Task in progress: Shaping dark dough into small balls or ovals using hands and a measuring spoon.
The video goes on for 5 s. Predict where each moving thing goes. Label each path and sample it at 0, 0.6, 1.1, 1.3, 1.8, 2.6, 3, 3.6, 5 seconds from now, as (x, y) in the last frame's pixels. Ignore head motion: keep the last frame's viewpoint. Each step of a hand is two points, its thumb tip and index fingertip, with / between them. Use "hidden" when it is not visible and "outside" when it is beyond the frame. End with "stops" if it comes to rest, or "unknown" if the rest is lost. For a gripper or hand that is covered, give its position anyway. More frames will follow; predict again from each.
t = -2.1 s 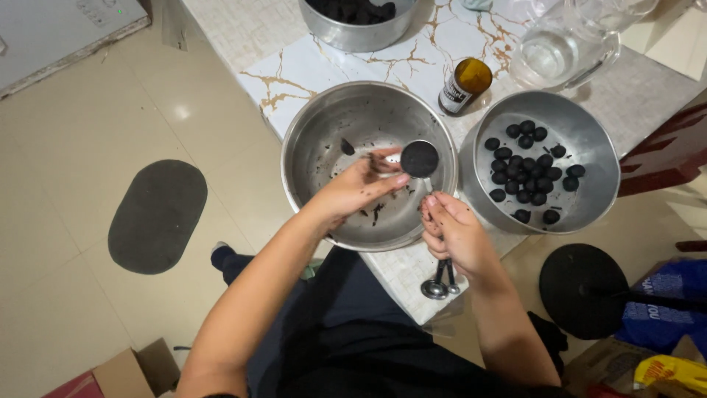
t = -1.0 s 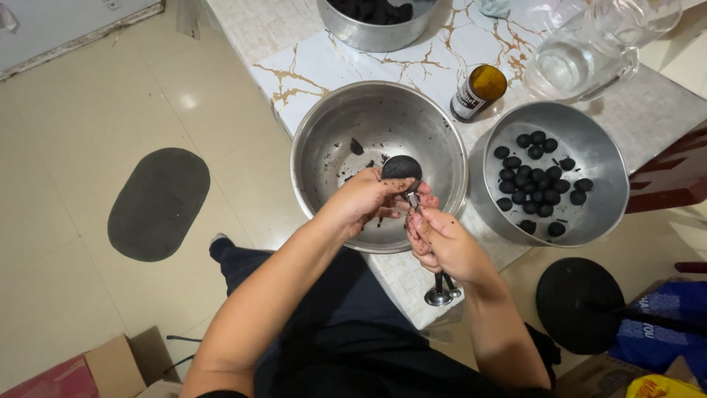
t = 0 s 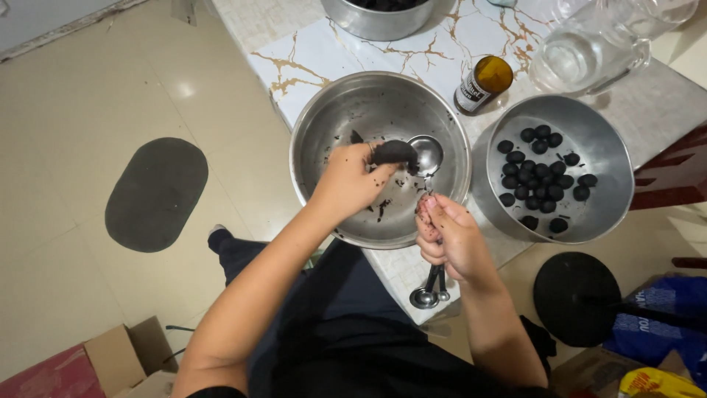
metal measuring spoon set: (431, 221) (451, 210) (461, 207) (463, 202) (449, 161) (424, 145) (439, 156) (440, 145) (420, 176)
spoon-sized portion of dark dough: (394, 154) (374, 15) outside hidden hidden hidden hidden hidden hidden
left hand: (393, 164)/(398, 154) (372, 38)/(389, 25) outside (331, 40)/(339, 33) (281, 145)/(273, 127) (278, 150)/(277, 139) (269, 152)/(267, 135) (261, 150)/(272, 139) (363, 148)/(397, 160)
right hand: (432, 201)/(428, 219) (458, 201)/(449, 212) (460, 209)/(455, 223) (467, 211)/(458, 213) (421, 160)/(422, 158) (388, 145)/(395, 144) (416, 175)/(409, 163) (404, 163)/(397, 152) (420, 179)/(428, 182)

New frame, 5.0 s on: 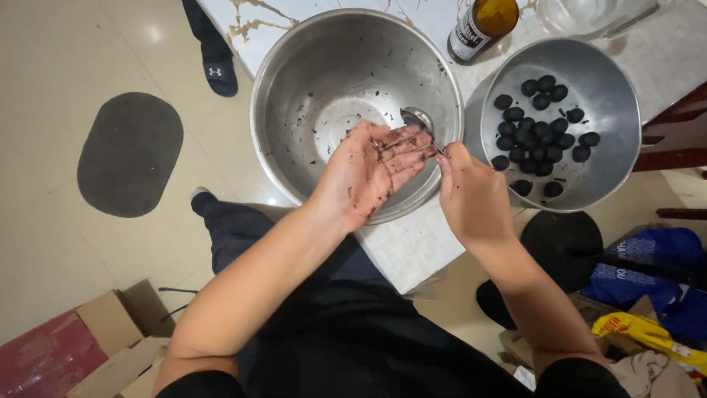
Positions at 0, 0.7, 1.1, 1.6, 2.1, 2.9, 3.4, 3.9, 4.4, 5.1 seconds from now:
metal measuring spoon set: (440, 154) (427, 180) (478, 191) (482, 178) (480, 162) (470, 176) (470, 178) (466, 167) (464, 161) (472, 167)
lump of dark dough scraps: hidden hidden hidden hidden hidden hidden hidden (372, 142) (372, 147) (361, 163)
left hand: (374, 122)/(413, 135) (385, 169)/(400, 141) (362, 149)/(367, 132) (364, 165)/(368, 114) (342, 98)/(360, 94) (329, 135)/(332, 133) (344, 138)/(349, 99) (372, 144)/(377, 135) (362, 159)/(383, 128) (359, 176)/(367, 164)
right hand: (439, 158)/(448, 160) (426, 174)/(431, 170) (479, 170)/(468, 175) (484, 176)/(467, 183) (480, 168)/(463, 175) (472, 166)/(457, 172) (473, 164)/(456, 170) (471, 161)/(454, 169) (474, 159)/(457, 166) (483, 163)/(468, 167)

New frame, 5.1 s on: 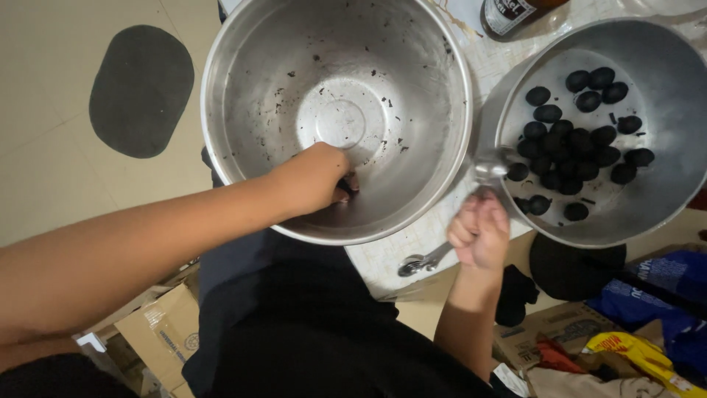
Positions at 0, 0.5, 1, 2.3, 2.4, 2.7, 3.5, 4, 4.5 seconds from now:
metal measuring spoon set: (464, 224) (427, 149) (320, 113) (347, 156) stops
lump of dark dough scraps: (347, 186) (317, 178) (234, 178) (191, 115) (198, 118) (296, 160) (363, 177) (304, 178) (236, 157)
left hand: (342, 200)/(353, 187) (317, 202)/(331, 194) (220, 184)/(235, 162) (192, 145)/(172, 109) (197, 143)/(181, 109) (263, 173)/(264, 155) (322, 265)/(346, 221) (292, 126)/(329, 114) (234, 108)/(243, 157)
right hand: (491, 203)/(473, 205) (426, 156)/(429, 160) (323, 95)/(312, 72) (298, 180)/(287, 173) (301, 185)/(292, 178) (332, 147)/(327, 141) (374, 156)/(357, 154) (307, 194)/(300, 142) (415, 180)/(404, 154)

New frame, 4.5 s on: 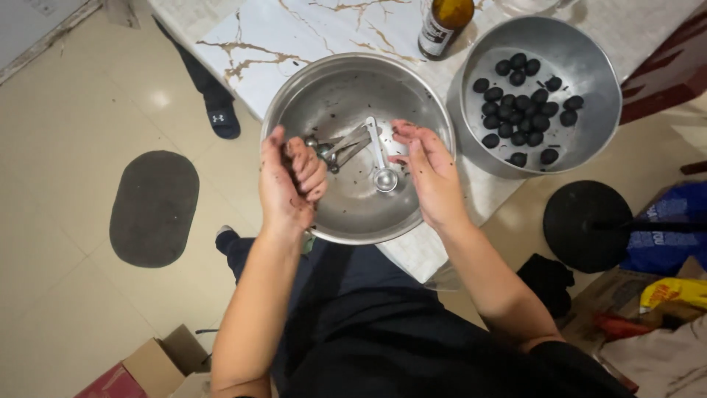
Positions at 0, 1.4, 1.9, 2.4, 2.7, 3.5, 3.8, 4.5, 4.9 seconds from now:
lump of dark dough scraps: (291, 164) (350, 158) (400, 121) (417, 132) (388, 116) outside outside hidden hidden
left hand: (282, 129)/(296, 162) (344, 162)/(345, 145) (276, 152)/(314, 125) (274, 155)/(315, 148) (274, 158)/(310, 151) (282, 158)/(319, 150) (291, 155)/(318, 147) (284, 136)/(296, 123) (301, 129)/(299, 109)
right hand: (417, 139)/(402, 127) (351, 184)/(349, 146) (408, 104)/(399, 108) (433, 82)/(427, 133) (397, 122)/(381, 97) outside outside outside (564, 88)/(571, 81)

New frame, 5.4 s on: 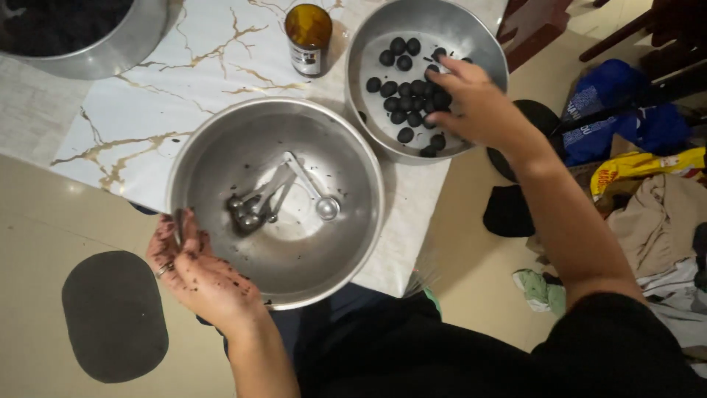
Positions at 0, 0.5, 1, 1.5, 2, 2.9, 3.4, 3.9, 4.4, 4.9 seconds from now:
small dark dough ball: hidden hidden hidden (417, 103) (571, 48) outside outside outside outside outside
left hand: (186, 246)/(168, 227) (174, 255)/(167, 234) (169, 249)/(169, 228) (167, 250)/(173, 225) (163, 256)/(172, 225) (180, 232)/(190, 208) (165, 230)/(168, 209) (155, 233)/(155, 211) (155, 238)/(155, 215) (162, 241)/(168, 219)
right hand: (433, 118)/(431, 75) (423, 105)/(424, 79) (442, 79)/(444, 62) (420, 112)/(412, 95) (571, 67)/(582, 34) outside outside outside outside outside

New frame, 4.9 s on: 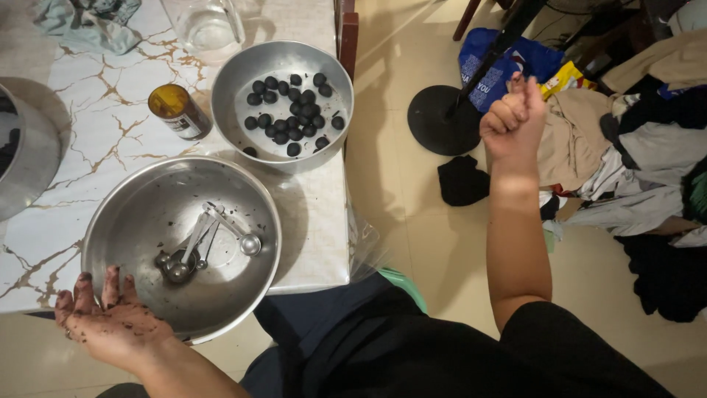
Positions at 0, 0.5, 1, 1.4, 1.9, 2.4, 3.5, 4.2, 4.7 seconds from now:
small dark dough ball: (515, 108) (459, 114) (376, 107) (343, 98) hidden hidden hidden hidden hidden
left hand: (62, 316)/(65, 297) (69, 315)/(66, 302) (71, 313)/(65, 306) (79, 311)/(71, 299) (82, 318)/(74, 303) (74, 322)/(67, 309) (72, 321)/(68, 303) (75, 316)/(72, 298) (80, 315)/(77, 297)
right hand: (533, 79)/(520, 78) (468, 93)/(460, 90) (383, 90)/(375, 80) (342, 81)/(334, 70) (286, 86)/(277, 75) (279, 112)/(290, 118) (289, 142)/(298, 111) (267, 158)/(259, 101) (268, 160)/(261, 107)

